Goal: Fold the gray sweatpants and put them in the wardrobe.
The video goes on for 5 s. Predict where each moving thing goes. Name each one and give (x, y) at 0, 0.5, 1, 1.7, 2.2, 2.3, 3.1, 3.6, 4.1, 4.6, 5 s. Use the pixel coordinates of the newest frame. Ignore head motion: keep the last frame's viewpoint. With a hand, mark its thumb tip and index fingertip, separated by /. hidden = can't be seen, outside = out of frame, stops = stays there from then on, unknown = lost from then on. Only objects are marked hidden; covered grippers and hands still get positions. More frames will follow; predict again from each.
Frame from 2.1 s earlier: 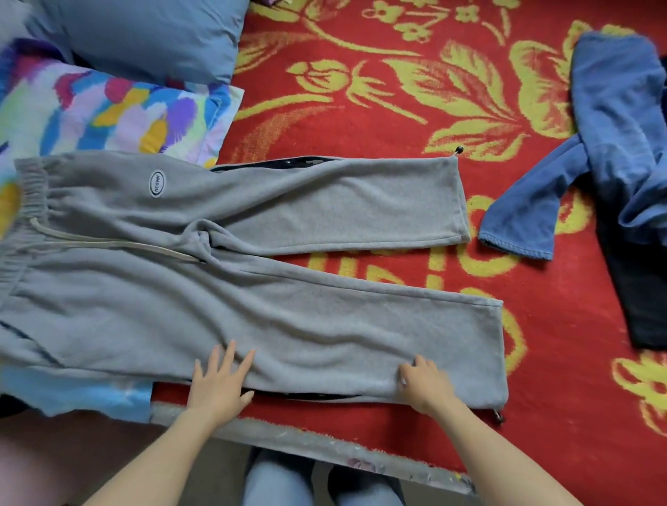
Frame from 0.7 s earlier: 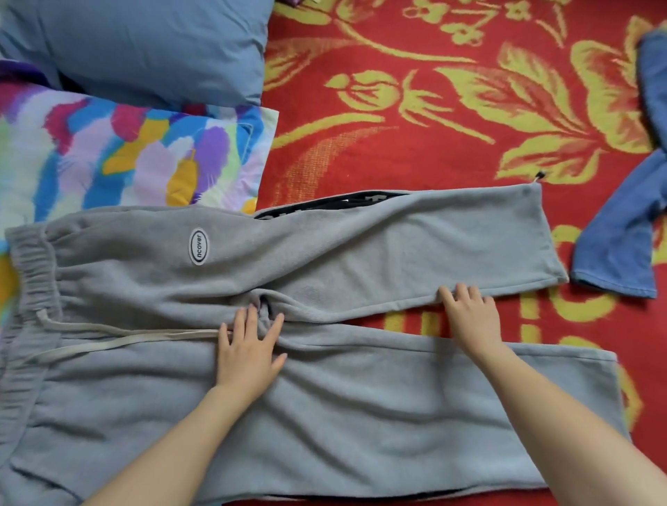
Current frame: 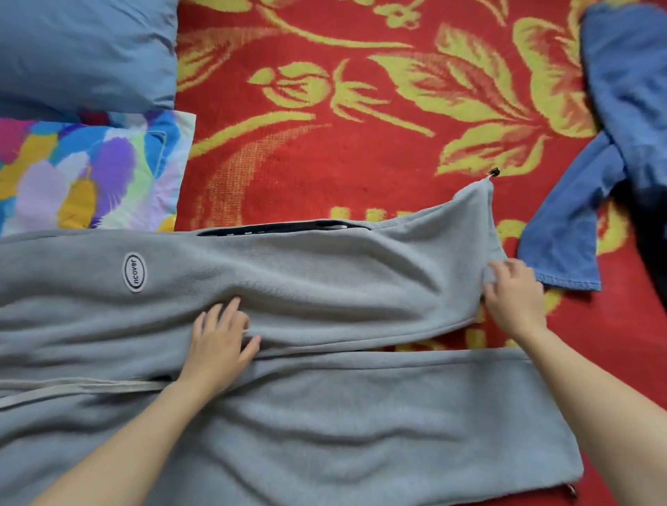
gray sweatpants: (261, 360) (265, 332) (277, 349) (252, 417) (237, 443) (242, 448) (248, 458) (232, 455) (246, 462) (202, 478) (235, 456)
left hand: (256, 343)/(239, 340) (260, 319)/(251, 303) (183, 254)/(184, 216) (112, 434)/(123, 421) outside/(147, 494) outside/(148, 501) outside outside outside outside outside
right hand: (495, 281)/(493, 267) (578, 291)/(587, 283) (460, 253)/(450, 228) (570, 409)/(561, 413) (579, 495)/(568, 477) (579, 497)/(568, 489) outside/(564, 478) (419, 462)/(431, 421) outside/(218, 463) outside/(172, 468) (166, 505)/(171, 448)

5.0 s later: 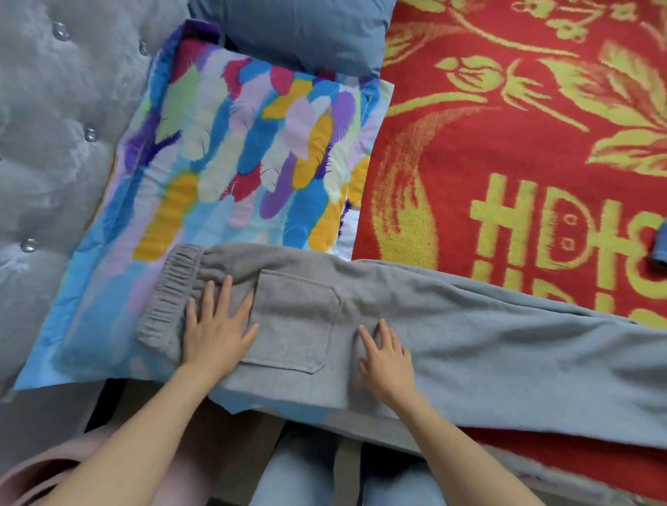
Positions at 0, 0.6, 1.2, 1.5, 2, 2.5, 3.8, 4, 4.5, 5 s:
gray sweatpants: (401, 339) (401, 339) (437, 336) (450, 338) (393, 328) (366, 331) (290, 320) (294, 320) (381, 329) (394, 325)
left hand: (258, 317)/(252, 284) (460, 406)/(444, 348) (523, 386)/(523, 350) (522, 393)/(520, 350) (553, 284)/(577, 313) (446, 336)/(426, 308) (420, 457)/(410, 435) (375, 405)/(369, 370) (443, 426)/(420, 352) (407, 473)/(403, 444)
right hand: (359, 353)/(362, 318) (624, 440)/(630, 425) (654, 414)/outside outside (551, 374)/(540, 347) (550, 399)/(570, 377) (407, 363)/(408, 339) (443, 374)/(461, 351) (532, 345)/(527, 331) (432, 408)/(409, 382)

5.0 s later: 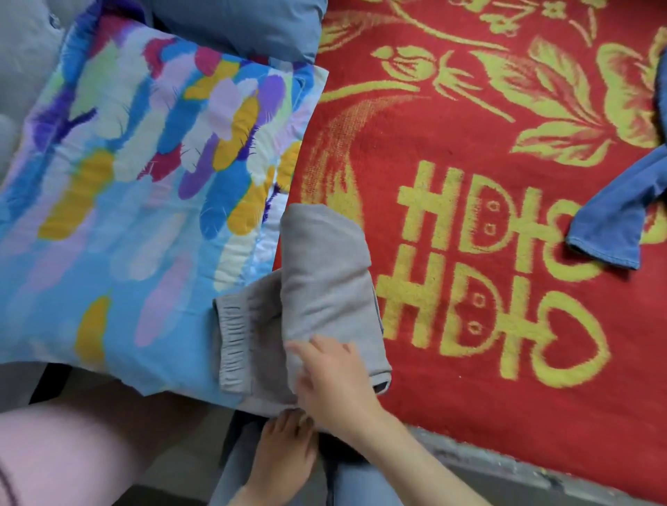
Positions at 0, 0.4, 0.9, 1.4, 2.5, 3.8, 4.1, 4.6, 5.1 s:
gray sweatpants: (318, 308) (305, 315) (303, 305) (289, 305) outside outside outside outside outside
left hand: (309, 448)/(310, 421) (260, 412)/(259, 373) (264, 362)/(289, 354) (240, 347)/(272, 345) outside outside outside outside outside
right hand: (301, 375)/(289, 353) (333, 426)/(326, 371) (339, 372)/(313, 351) (339, 358)/(309, 346) outside outside outside outside outside

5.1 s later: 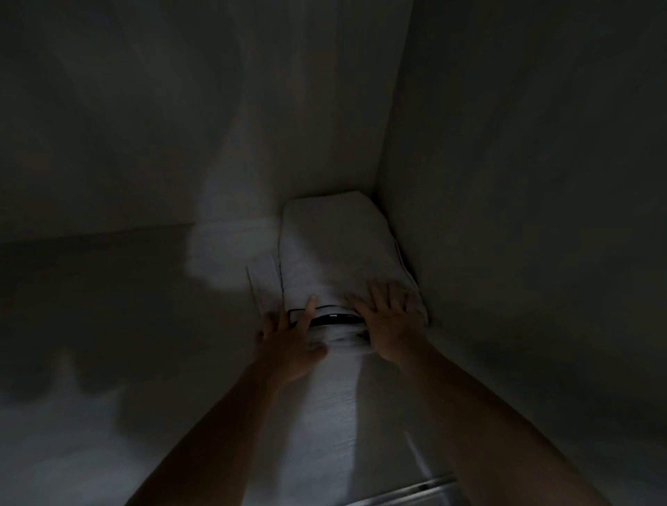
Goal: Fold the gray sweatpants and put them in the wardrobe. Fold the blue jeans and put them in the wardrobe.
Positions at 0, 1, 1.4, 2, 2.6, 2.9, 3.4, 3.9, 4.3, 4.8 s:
gray sweatpants: (336, 266) (345, 211) (345, 211) (345, 211) hidden hidden hidden hidden hidden hidden

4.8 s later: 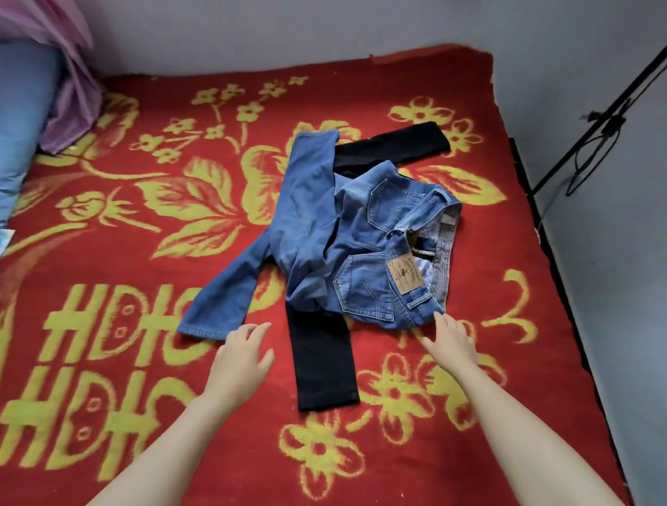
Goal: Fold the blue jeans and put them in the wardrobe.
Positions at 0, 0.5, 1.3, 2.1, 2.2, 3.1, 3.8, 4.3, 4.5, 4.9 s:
blue jeans: (344, 240) (344, 242) (275, 294) (193, 351) (194, 345) (218, 306) (228, 379) (205, 385) (67, 335) outside
left hand: (270, 345)/(266, 317) (248, 347)/(244, 322) outside/(288, 433) outside outside outside outside outside outside outside
right hand: (425, 333)/(439, 307) (416, 318)/(424, 308) (308, 475)/(307, 472) outside outside (409, 427)/(412, 400) (163, 376)/(194, 359) (16, 362)/(22, 359) outside outside

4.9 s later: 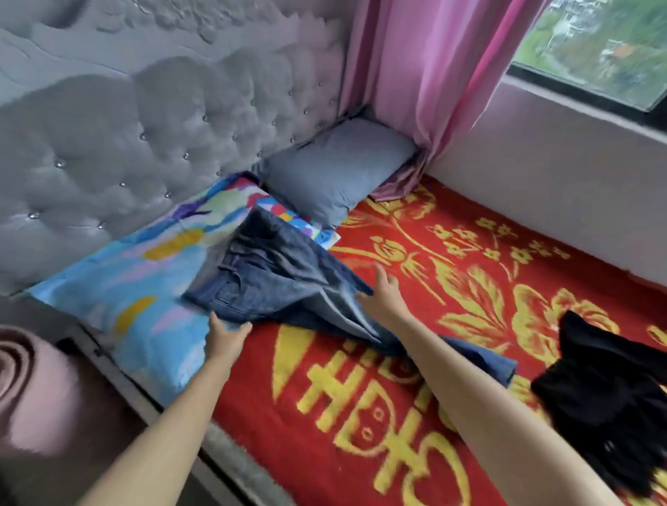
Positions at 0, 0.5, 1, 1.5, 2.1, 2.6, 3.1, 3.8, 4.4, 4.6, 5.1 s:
blue jeans: (307, 287) (307, 287) (307, 287) (307, 287) (307, 287) (330, 283) (321, 289) (313, 292) (313, 324) (313, 324) (322, 352)
left hand: (252, 325)/(216, 315) (310, 387)/(283, 368) (321, 373)/(302, 354) (318, 333)/(311, 315) (356, 328)/(363, 308) (353, 303)/(353, 304) (328, 345)/(341, 331) (322, 355)/(325, 354) (302, 430)/(324, 408) (344, 407)/(353, 393) (381, 405)/(380, 399)
right hand: (355, 290)/(373, 260) (451, 408)/(462, 389) (446, 432)/(459, 422) (397, 391)/(416, 387) (438, 368)/(451, 348) (469, 313)/(476, 291) (429, 376)/(432, 356) (446, 431)/(444, 433) outside/(469, 505) (482, 499)/(507, 501) (515, 475)/(518, 491)

